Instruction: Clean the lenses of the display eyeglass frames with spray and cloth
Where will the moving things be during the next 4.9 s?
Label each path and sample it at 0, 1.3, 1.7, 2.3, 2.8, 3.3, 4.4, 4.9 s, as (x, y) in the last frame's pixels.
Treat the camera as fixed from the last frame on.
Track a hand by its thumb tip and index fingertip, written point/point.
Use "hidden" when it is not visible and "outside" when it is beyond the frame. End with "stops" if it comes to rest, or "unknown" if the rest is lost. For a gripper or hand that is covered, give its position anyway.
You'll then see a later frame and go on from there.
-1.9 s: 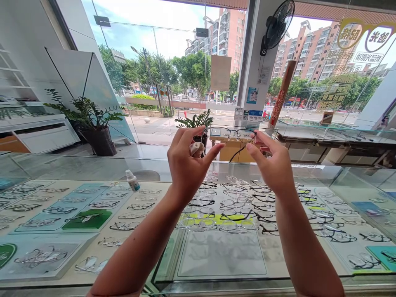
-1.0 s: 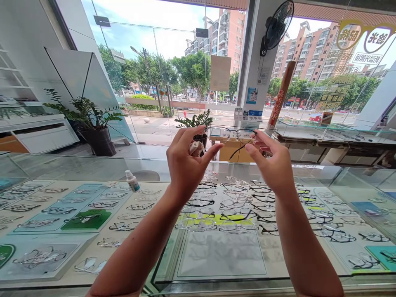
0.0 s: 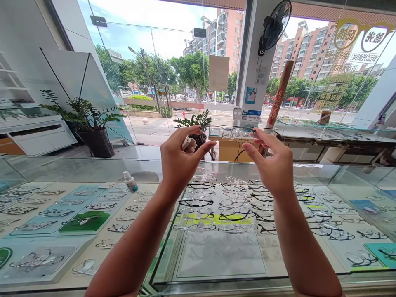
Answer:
left hand: (214, 142)/(203, 128) (216, 143)/(202, 128) (217, 143)/(202, 128) (217, 142)/(202, 127) (218, 143)/(203, 129) (215, 140)/(199, 121) (215, 143)/(187, 124) (217, 142)/(196, 123)
right hand: (243, 143)/(250, 128) (243, 145)/(247, 130) (244, 145)/(248, 131) (245, 144)/(249, 128) (247, 144)/(249, 128) (246, 142)/(255, 118) (256, 138)/(249, 123) (261, 136)/(254, 130)

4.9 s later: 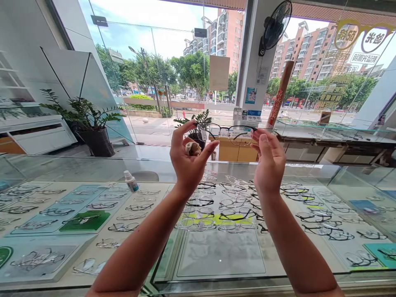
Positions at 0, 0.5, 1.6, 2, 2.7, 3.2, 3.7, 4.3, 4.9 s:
black half-rim eyeglasses: (228, 133) (228, 136) (234, 147) (234, 153) (256, 144) (307, 179) (319, 207) (316, 209) hidden
beige cleaning cloth: (192, 149) (192, 152) (208, 154) (205, 157) (202, 154) (205, 162) (205, 165) stops
left hand: (218, 141)/(197, 123) (219, 145)/(196, 124) (229, 156)/(222, 131) (232, 165)/(224, 136) (231, 163)/(219, 132) (228, 179)/(227, 151) (227, 171)/(223, 161) (225, 173)/(220, 162) (224, 172)/(220, 163)
right hand: (261, 136)/(254, 130) (262, 137)/(258, 134) (244, 149)/(241, 151) (239, 157)/(240, 160) (259, 144)/(259, 144) (305, 172)/(308, 175) (321, 195)/(323, 197) (320, 196)/(324, 199) (311, 174)/(307, 177)

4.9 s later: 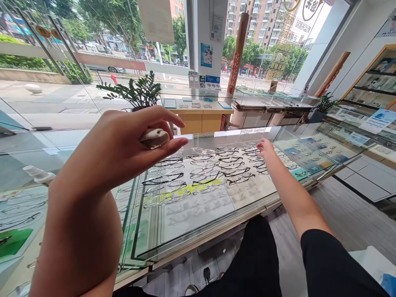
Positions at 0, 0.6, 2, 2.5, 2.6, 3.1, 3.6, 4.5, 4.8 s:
black round-lens eyeglasses: (260, 146) (260, 138) (186, 124) (188, 123) (189, 123) (193, 120) (198, 128) (203, 114) (206, 107)
beige cleaning cloth: (155, 138) (162, 141) (160, 125) (161, 124) (159, 123) (149, 117) (133, 114) (167, 131) (177, 136)
left hand: (183, 140)/(177, 132) (188, 144)/(183, 138) (192, 130)/(183, 129) (194, 128)/(179, 128) (193, 125)/(179, 129) (181, 116)/(174, 125) (154, 108)/(153, 111) (196, 140)/(201, 134) (194, 133)/(194, 129)
right hand: (261, 137)/(259, 140) (261, 128)/(258, 129) (197, 119)/(201, 121) (188, 126)/(191, 130) (188, 125)/(193, 129) (194, 121)/(199, 125) (197, 127)/(202, 133) (206, 112)/(209, 115) (207, 105)/(209, 112)

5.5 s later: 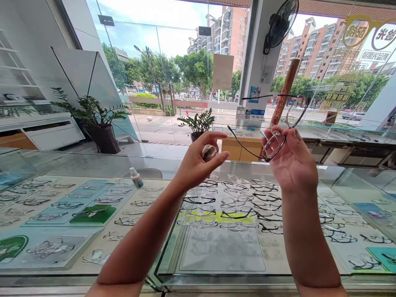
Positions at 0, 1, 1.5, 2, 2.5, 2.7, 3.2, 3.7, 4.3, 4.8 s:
black round-lens eyeglasses: (283, 128) (284, 128) (279, 135) (250, 148) (226, 158) (224, 158) (237, 149) (238, 148) stops
beige cleaning cloth: (209, 153) (163, 216) stops
small white spray bottle: (136, 178) (136, 178) (143, 169) (201, 150) (202, 153) (203, 154) (213, 166) (193, 147) (169, 162) (169, 163)
left hand: (229, 154)/(227, 139) (151, 192)/(141, 187) (154, 160)/(153, 166) (186, 120)/(198, 160) (211, 137)/(206, 163) (213, 138)/(208, 164) (226, 152)/(211, 174) (193, 131)/(198, 150) (177, 161)/(173, 161) (176, 162)/(173, 163)
right hand: (287, 130)/(278, 134) (290, 133)/(288, 136) (281, 132)/(276, 137) (250, 141)/(248, 147) (223, 154)/(226, 158) (222, 154)/(224, 160) (236, 143)/(234, 148) (238, 141)/(236, 148) stops

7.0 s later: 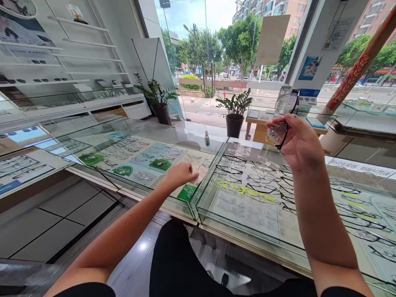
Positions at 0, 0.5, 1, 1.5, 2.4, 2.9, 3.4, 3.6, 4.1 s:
black round-lens eyeglasses: (283, 118) (282, 117) (281, 118) (293, 115) (274, 130) (279, 126) (277, 129) (272, 133) (276, 130)
beige cleaning cloth: (196, 172) (191, 170) (192, 156) (258, 114) (251, 151) (249, 136) (255, 148) (257, 157) (251, 139)
left hand: (197, 175)/(190, 174) (188, 159)/(186, 164) (192, 148)/(191, 147) (238, 103)/(245, 103) (264, 144)/(266, 145) (259, 128)/(258, 125) (259, 135)/(257, 138) (259, 147)/(254, 148) (256, 124)/(258, 127)
right hand: (286, 112)/(282, 121) (287, 112)/(284, 120) (285, 112)/(282, 121) (299, 108)/(293, 115) (275, 126)/(274, 132) (280, 122)/(281, 127) (278, 128)/(279, 133) (272, 135)/(274, 140) (278, 128)/(277, 132)

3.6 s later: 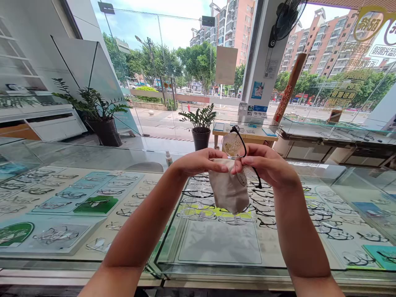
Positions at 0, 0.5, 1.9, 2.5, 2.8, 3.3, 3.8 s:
black round-lens eyeglasses: (241, 156) (244, 151) (254, 137) (253, 140) (252, 140) (249, 141) (240, 143)
beige cleaning cloth: (230, 186) (221, 166) (234, 151) (230, 153) (228, 153) (224, 152) (220, 155)
left hand: (230, 170)/(225, 170) (224, 145)/(227, 147) (234, 151)/(229, 133) (229, 145)/(222, 144) (229, 143)/(220, 145) (226, 139)/(214, 143) (225, 136)/(217, 146)
right hand: (242, 159)/(244, 162) (246, 151)/(245, 154) (256, 131)/(255, 138) (253, 135)/(253, 142) (253, 135)/(253, 142) (249, 135)/(249, 143) (242, 136)/(239, 143)

